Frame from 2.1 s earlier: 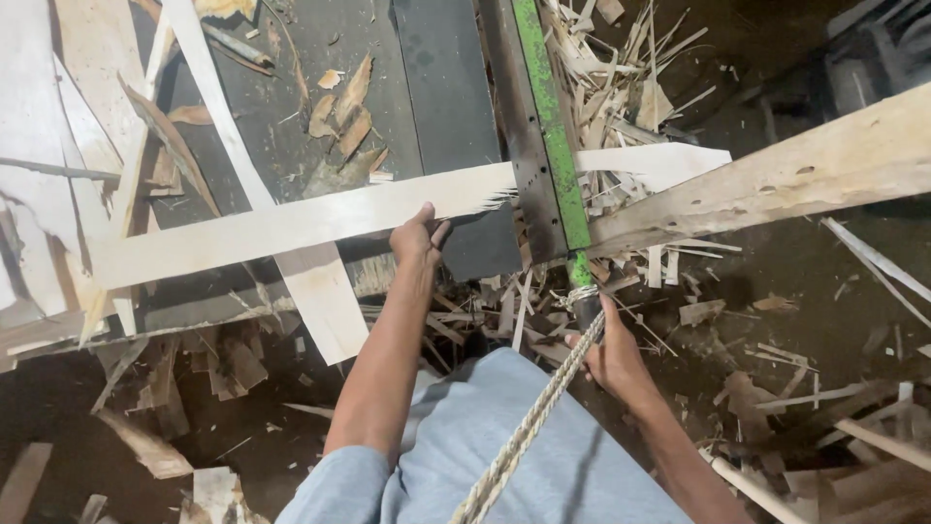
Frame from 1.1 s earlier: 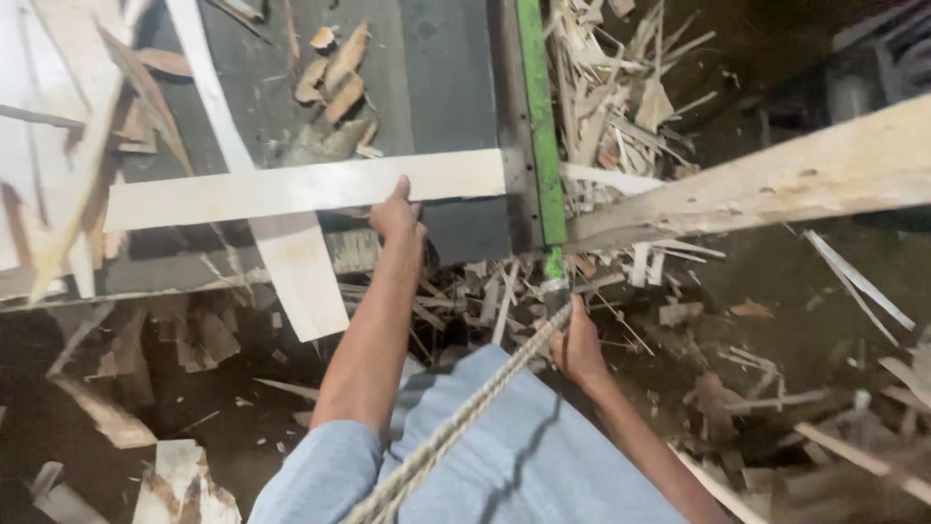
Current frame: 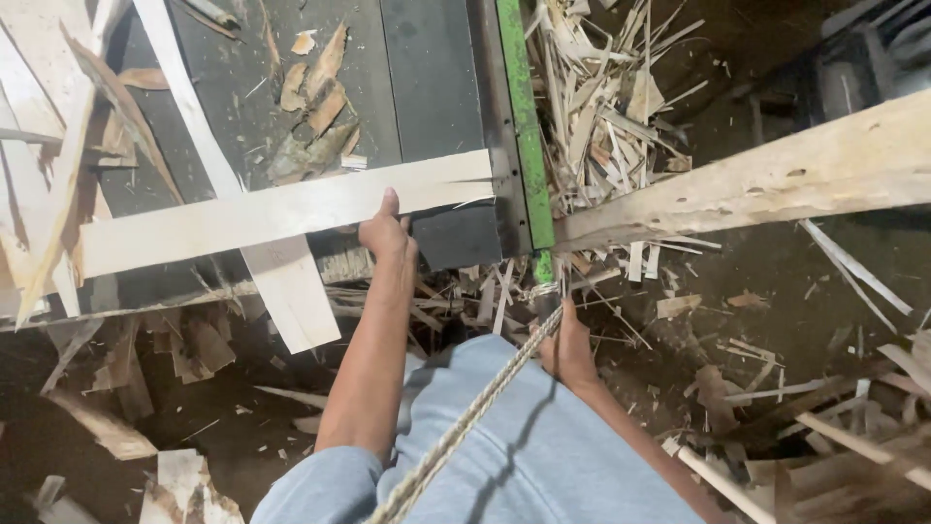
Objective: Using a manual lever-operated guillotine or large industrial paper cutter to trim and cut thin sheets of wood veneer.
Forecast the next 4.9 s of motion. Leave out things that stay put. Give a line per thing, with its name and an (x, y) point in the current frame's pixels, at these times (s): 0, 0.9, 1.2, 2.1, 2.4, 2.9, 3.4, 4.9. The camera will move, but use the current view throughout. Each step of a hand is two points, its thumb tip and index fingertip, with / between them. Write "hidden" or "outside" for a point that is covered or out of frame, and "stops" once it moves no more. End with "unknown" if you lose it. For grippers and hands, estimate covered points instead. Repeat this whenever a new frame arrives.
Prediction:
green guillotine blade lever: (525, 124) (538, 129) (537, 134) (537, 134) (543, 100) (549, 89) (528, 92) (545, 156)
straight pale veneer strip: (288, 211) (250, 204) (269, 231) (274, 194) (293, 134) (312, 132) (313, 134) (290, 211)
left hand: (388, 189)/(381, 185) (363, 194)/(361, 193) (370, 245)/(363, 241) (356, 180)/(351, 180) (380, 121)/(378, 124) (378, 117)/(378, 123) (374, 128)/(372, 130) (348, 245)/(341, 232)
right hand: (535, 325)/(548, 308) (566, 336)/(570, 300) (484, 329)/(513, 281) (602, 289)/(572, 273) (547, 340)/(566, 310) (590, 318)/(598, 285) (535, 328)/(552, 316) (468, 292)/(463, 276)

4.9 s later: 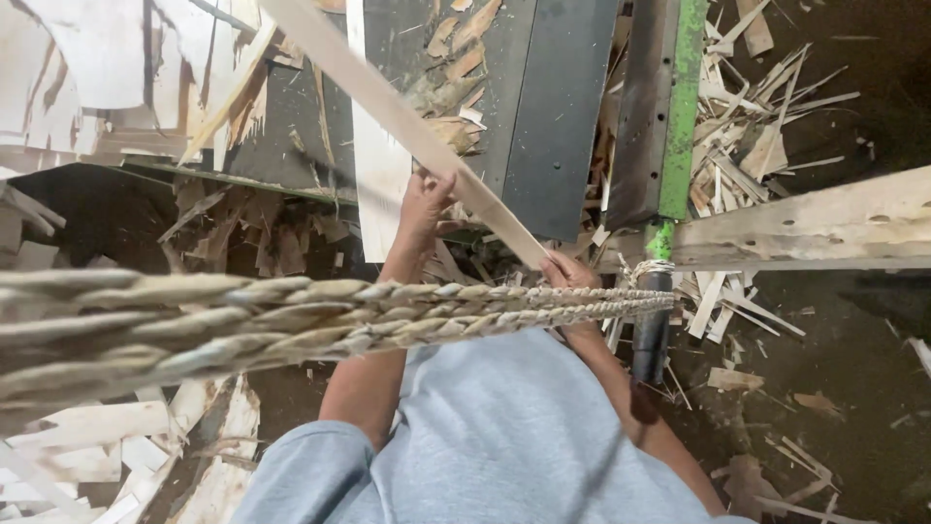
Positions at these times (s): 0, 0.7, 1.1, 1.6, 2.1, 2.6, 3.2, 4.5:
green guillotine blade lever: (678, 109) (678, 109) (678, 109) (678, 109) (699, 102) (705, 75) (702, 72) (626, 160)
straight pale veneer strip: (415, 134) (365, 180) (376, 180) (389, 171) (424, 160) (454, 111) (459, 111) (225, 203)
left hand: (452, 179)/(447, 169) (438, 192)/(420, 184) (437, 197)/(428, 188) (446, 203)/(434, 180) (457, 167)/(452, 163) (488, 118)/(483, 116) (496, 115)/(492, 115) (259, 247)/(261, 242)
right hand: (541, 261)/(541, 246) (550, 260)/(558, 246) (556, 257)/(562, 246) (549, 253)/(551, 265) (673, 270)/(641, 267) (630, 325)/(661, 293) (651, 329)/(677, 297) (388, 285)/(394, 269)

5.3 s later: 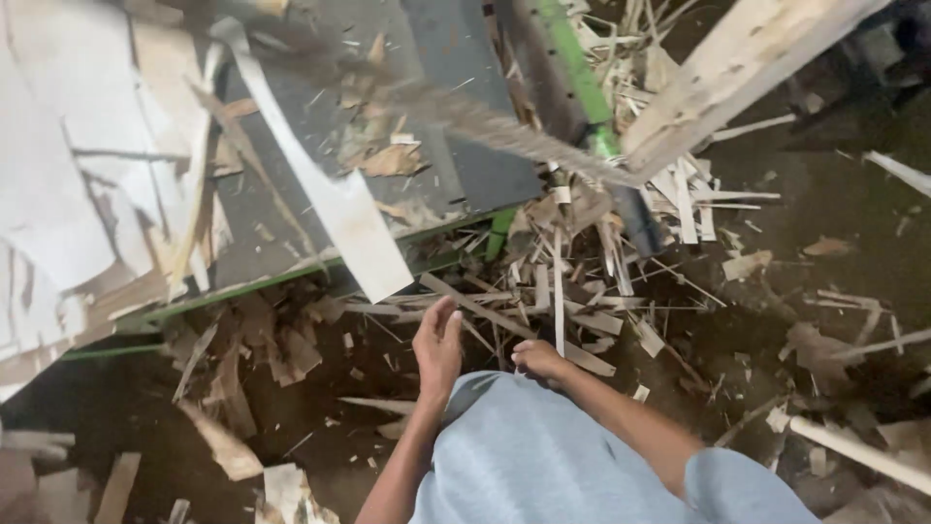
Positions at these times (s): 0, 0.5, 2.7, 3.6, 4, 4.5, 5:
green guillotine blade lever: (575, 73) (575, 73) (575, 73) (575, 73) outside outside outside
short notched veneer piece: hidden hidden hidden (457, 49) (498, 32) stops
left hand: (456, 315)/(450, 300) (753, 264)/(763, 247) (707, 173)/(699, 172) (507, 173)/(498, 159) (543, 191)/(521, 163) (550, 189)/(511, 163) (557, 187)/(524, 154)
right hand: (512, 356)/(510, 353) (606, 302)/(600, 297) outside (671, 68)/(668, 55) (660, 186)/(640, 185) (668, 168)/(654, 149) (659, 192)/(666, 153)

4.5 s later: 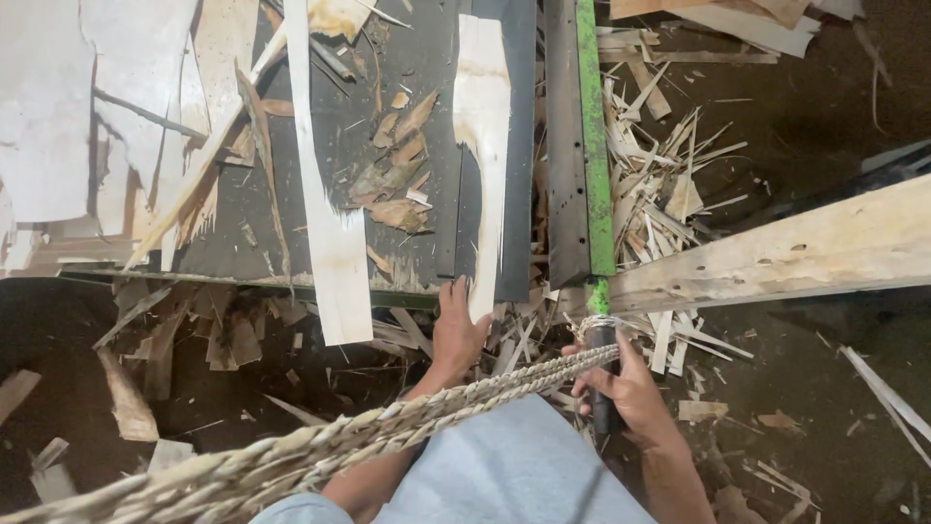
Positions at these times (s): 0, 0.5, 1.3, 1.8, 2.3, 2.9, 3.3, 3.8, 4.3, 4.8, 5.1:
green guillotine blade lever: (592, 146) (589, 143) (599, 150) (583, 157) (581, 150) (588, 146) (598, 153) (598, 153) (598, 153) (598, 153) (560, 154)
short notched veneer piece: (487, 157) (488, 155) (517, 184) (518, 191) (525, 188) (504, 175) (503, 199) (512, 186) (416, 210) (401, 209) (455, 212)
left hand: (490, 317)/(460, 278) (499, 313)/(477, 272) (502, 325)/(491, 286) (513, 326)/(503, 291) (523, 325)/(510, 292) (498, 308)/(493, 282) (499, 340)/(504, 333) (503, 285)/(497, 307) (394, 192)/(392, 201) (346, 222)/(340, 215) (415, 221)/(411, 220)
right hand: (590, 366)/(593, 326) (581, 375)/(607, 327) (587, 375)/(608, 318) (569, 367)/(596, 319) (564, 363)/(587, 327) (563, 364)/(589, 328) (572, 377)/(559, 333) (534, 365)/(533, 341) (558, 363)/(552, 351) (621, 312)/(610, 290) (587, 352)/(586, 319)

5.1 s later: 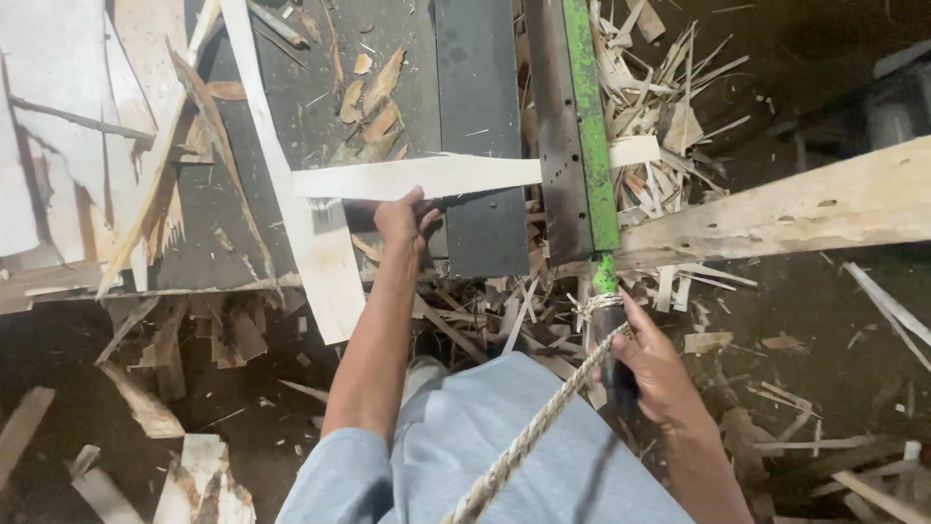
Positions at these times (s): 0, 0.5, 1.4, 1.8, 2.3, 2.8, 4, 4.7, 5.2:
green guillotine blade lever: (589, 128) (588, 133) (572, 126) (592, 130) (608, 134) (614, 133) (615, 131) (599, 140) (568, 132)
short notched veneer piece: (458, 175) (474, 177) (424, 177) (436, 191) (448, 191) (465, 178) (513, 175) (531, 146) (529, 129)
left hand: (415, 189)/(411, 188) (436, 191)/(437, 197) (421, 190)/(423, 188) (424, 198)/(419, 184) (466, 272)/(469, 291) (472, 270)/(468, 265) (515, 238)/(492, 195) (532, 207)/(511, 165) (528, 202)/(510, 159)
right hand: (617, 334)/(611, 291) (574, 352)/(613, 298) (567, 340)/(594, 309) (586, 350)/(618, 318) (581, 344)/(607, 317) (587, 348)/(615, 307) (597, 350)/(621, 313) (587, 344)/(608, 310) (569, 339)/(584, 314)

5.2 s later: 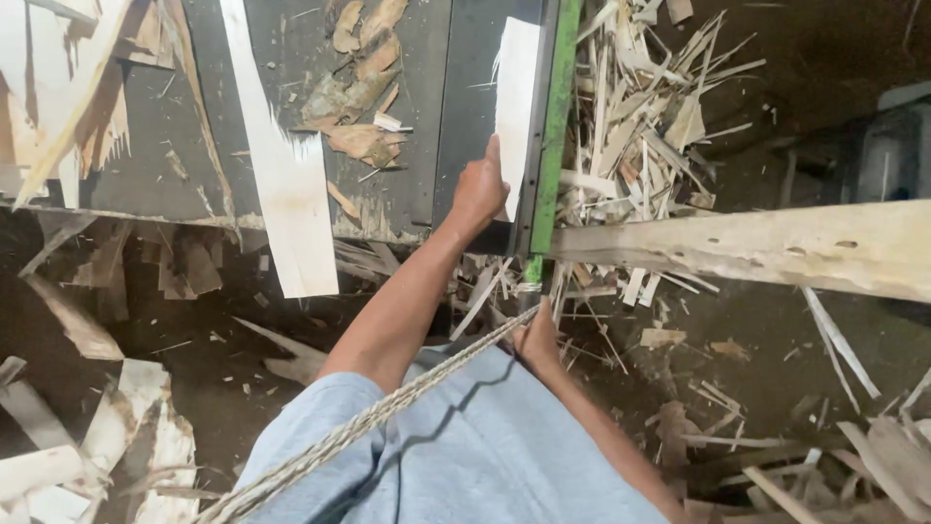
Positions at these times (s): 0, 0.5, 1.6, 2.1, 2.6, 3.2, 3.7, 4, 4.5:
green guillotine blade lever: (553, 124) (574, 118) (583, 85) stops
long narrow-necked veneer strip: (244, 73) (244, 73) (244, 73) (244, 73) (244, 73) (244, 73) (283, 46) (285, 24) (316, 61)
short notched veneer piece: (515, 114) (517, 124) (466, 202) (233, 252) outside hidden hidden hidden hidden
thin veneer sliver: hidden hidden (497, 194) (470, 262) hidden hidden hidden hidden hidden
left hand: (503, 189)/(492, 141) (506, 193)/(495, 173) (447, 311)/(447, 298) (301, 303)/(305, 303) outside (254, 282)/(266, 265) (298, 282)/(309, 264) (259, 189)/(288, 186) (312, 177)/(322, 169)
right hand: (521, 332)/(540, 309) (528, 336)/(546, 316) (504, 313)/(494, 313) (447, 287)/(444, 289) (416, 329)/(422, 321) (411, 314)/(429, 306) (341, 279)/(356, 266) (332, 308)/(339, 286) (408, 322)/(448, 301)

